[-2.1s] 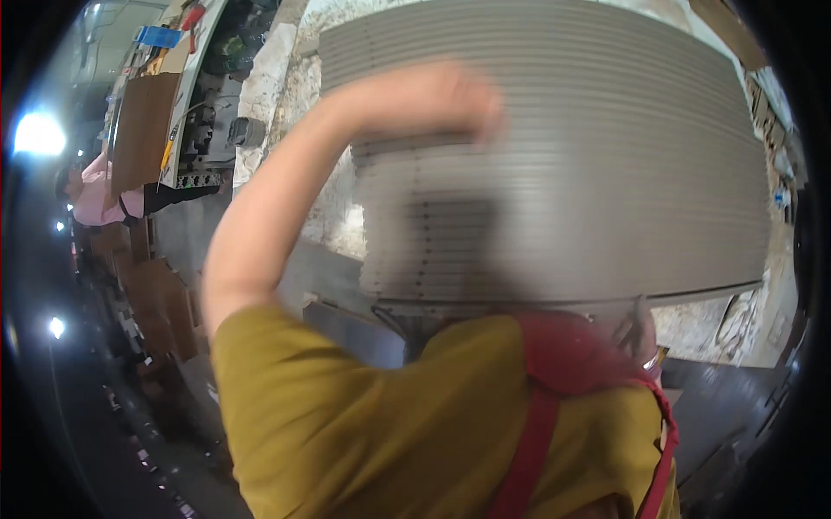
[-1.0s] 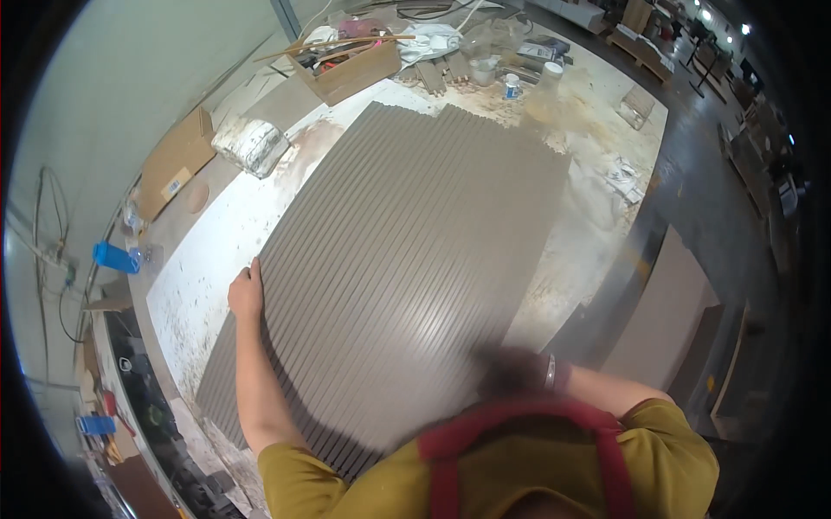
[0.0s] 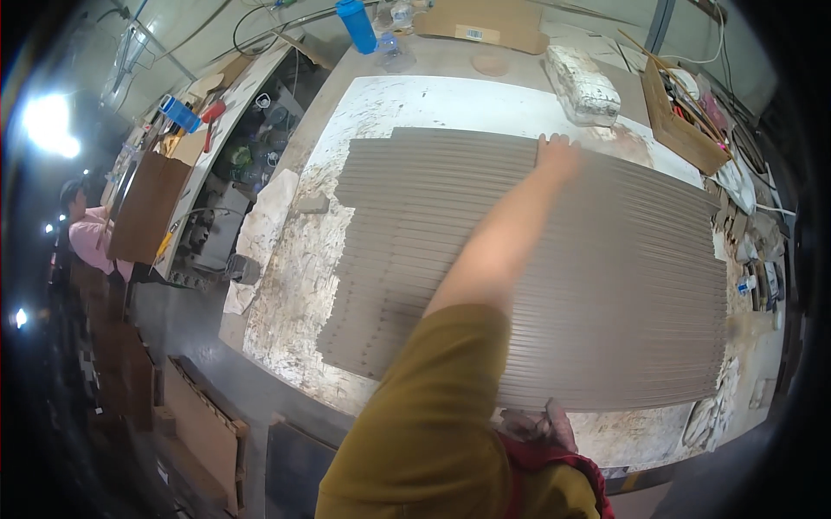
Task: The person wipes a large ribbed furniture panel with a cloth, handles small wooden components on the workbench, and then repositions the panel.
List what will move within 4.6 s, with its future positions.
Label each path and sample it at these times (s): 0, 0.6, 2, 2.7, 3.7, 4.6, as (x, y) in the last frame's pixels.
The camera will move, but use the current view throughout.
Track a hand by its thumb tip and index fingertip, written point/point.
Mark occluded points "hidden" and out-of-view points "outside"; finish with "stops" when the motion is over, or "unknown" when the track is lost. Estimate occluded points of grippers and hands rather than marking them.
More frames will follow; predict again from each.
large gray ribbed slat panel: (532, 266) (513, 258) (558, 274) (566, 260) (568, 246) (603, 247)
left hand: (583, 159)/(569, 143) (329, 138)/(352, 141) (546, 438)/(578, 400) (569, 383)/(597, 352) (518, 127)/(499, 119) (500, 172)/(489, 164)
right hand: (564, 411)/(537, 413) (659, 184)/(666, 160) (634, 166)/(644, 155) (628, 164)/(636, 143) (638, 174)/(648, 154) (695, 217)/(702, 213)

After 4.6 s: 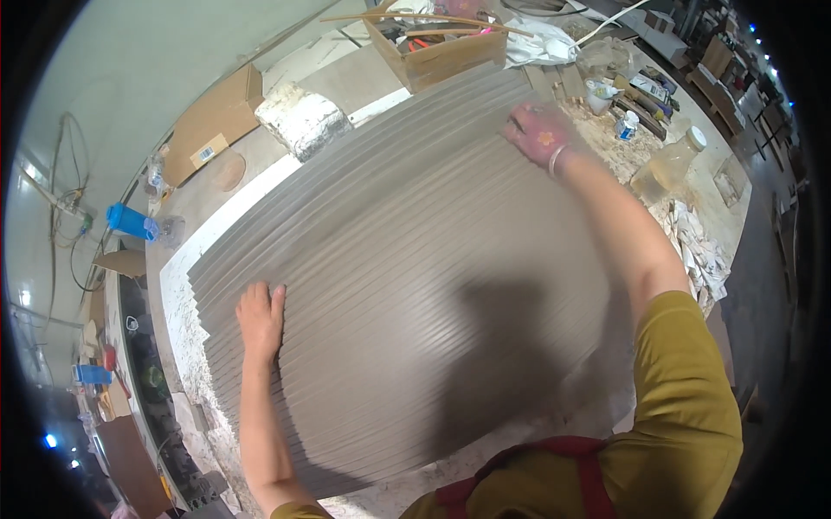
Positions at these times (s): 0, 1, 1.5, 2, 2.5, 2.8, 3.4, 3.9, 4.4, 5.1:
large gray ribbed slat panel: (422, 272) (385, 308) (429, 315) (413, 327) (407, 348) (456, 357) (468, 353) (464, 369) (401, 374) (469, 329)
left hand: (278, 296)/(269, 294) (266, 378)/(261, 384) (243, 384)/(216, 368) (257, 448)/(248, 442) (255, 438)/(230, 431) (268, 509)/(268, 494) (290, 517)/(282, 509) (270, 507)/(269, 494) (273, 499)/(277, 484) (236, 430)/(246, 430)
right hand: (508, 132)/(516, 118) (582, 146)/(583, 134) (586, 159)/(591, 133) (629, 205)/(628, 192) (622, 187)/(620, 164) (674, 264)/(673, 241) (679, 283)/(672, 269) (680, 255)/(665, 253) (680, 248)/(665, 242) (655, 223)/(640, 215)

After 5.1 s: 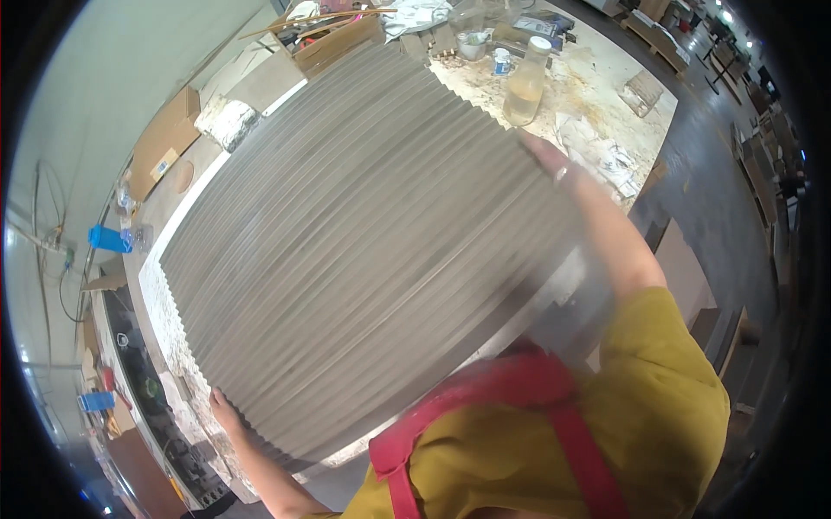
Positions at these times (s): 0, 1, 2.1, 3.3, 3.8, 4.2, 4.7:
large gray ribbed slat panel: (370, 247) (374, 250) (356, 247) (358, 232) (367, 222) (353, 233) (353, 233)
left hand: (215, 386)/(224, 387) (228, 351)/(207, 341) (415, 386)/(388, 351) (235, 167)/(224, 174) (234, 165)/(224, 170) (241, 182)/(225, 176) (246, 196)/(227, 191)
right hand: (525, 132)/(523, 133) (513, 84)/(515, 57) (524, 185)/(520, 156) (317, 92)/(319, 75) (324, 101)/(326, 82) (361, 148)/(352, 124) (459, 309)/(446, 271)

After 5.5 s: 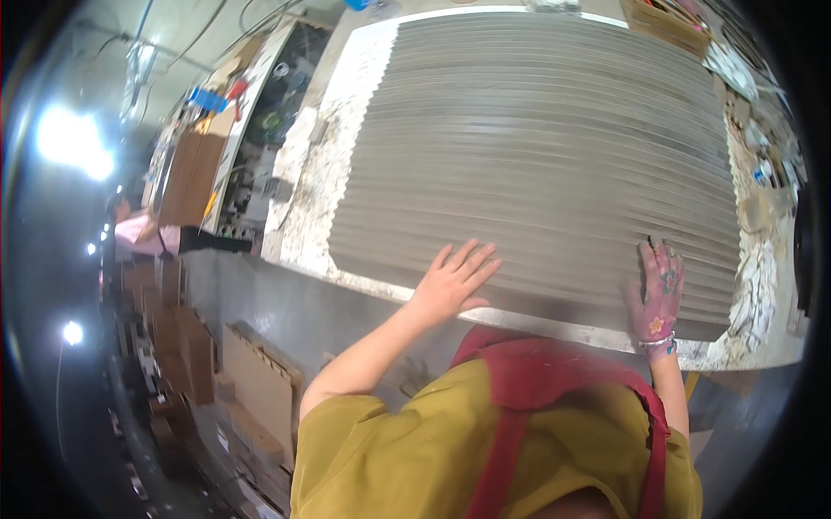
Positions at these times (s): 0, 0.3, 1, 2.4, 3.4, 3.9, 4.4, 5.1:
small gray sanding block: (318, 131) (318, 131) (318, 131) (348, 200) (337, 202) (326, 204) (310, 182) (295, 173)
small metal scraper: (274, 188) (274, 188) (274, 188) (274, 188) (274, 188) (277, 185) (273, 190) (258, 194)
left hand: (484, 304)/(498, 260) (490, 302)/(503, 255) (305, 172)/(304, 163) (331, 209)/(350, 202) (273, 190)/(271, 191) (284, 187)/(279, 188) (265, 191)/(268, 195) (253, 199)/(255, 204)
right hand: (627, 287)/(647, 248) (612, 309)/(629, 260) (505, 272)/(518, 235) (327, 202)/(333, 185) (331, 204)/(334, 201) (316, 208)/(324, 206) (291, 189)/(298, 173) (283, 180)/(279, 171)

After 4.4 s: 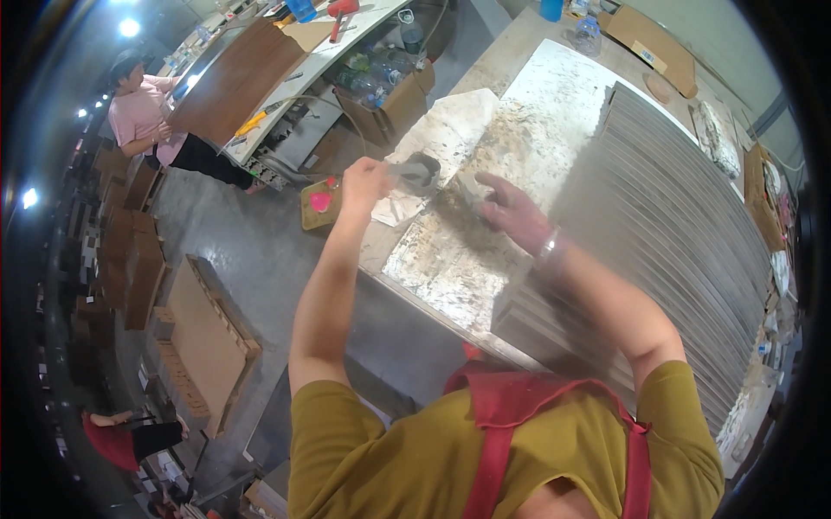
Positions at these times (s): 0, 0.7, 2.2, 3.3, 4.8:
small gray sanding block: (471, 193) (430, 160) (438, 189) (414, 152) (437, 181)
small metal scraper: (406, 173) (390, 169) (417, 198) (387, 176) (420, 193)
left hand: (385, 163)/(385, 172) (369, 168)/(368, 177) (406, 201)/(410, 205) (369, 179)/(371, 187) (397, 197)/(402, 204)
right hand: (478, 204)/(477, 179) (436, 170)/(430, 153) (462, 184)/(446, 184) (424, 167)/(418, 146) (461, 178)/(445, 178)

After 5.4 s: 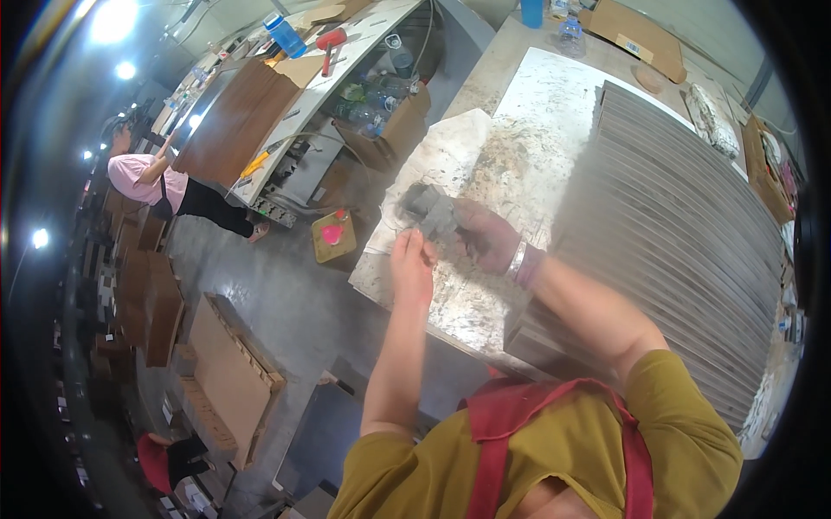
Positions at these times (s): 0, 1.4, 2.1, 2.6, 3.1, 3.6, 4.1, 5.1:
small gray sanding block: (440, 217) (413, 193) (414, 181) (632, 229) (661, 274) (724, 297) (759, 316) (769, 372)
small metal scraper: (427, 227) (405, 214) (413, 206) (444, 208) (529, 241) hidden hidden hidden
left hand: (412, 229)/(416, 236) (393, 218)/(395, 224) (406, 211)/(402, 218) (430, 211)/(422, 201) (609, 388)/(635, 337) (599, 387)/(615, 329) (601, 389)/(620, 334) (609, 398)/(629, 345)
right hand: (458, 209)/(444, 206) (430, 203)/(424, 179) (427, 193)/(426, 171) (653, 244)/(635, 233) (658, 298)/(663, 272) (740, 310)/(741, 294) (761, 328)/(761, 323) (765, 371)/(767, 362)

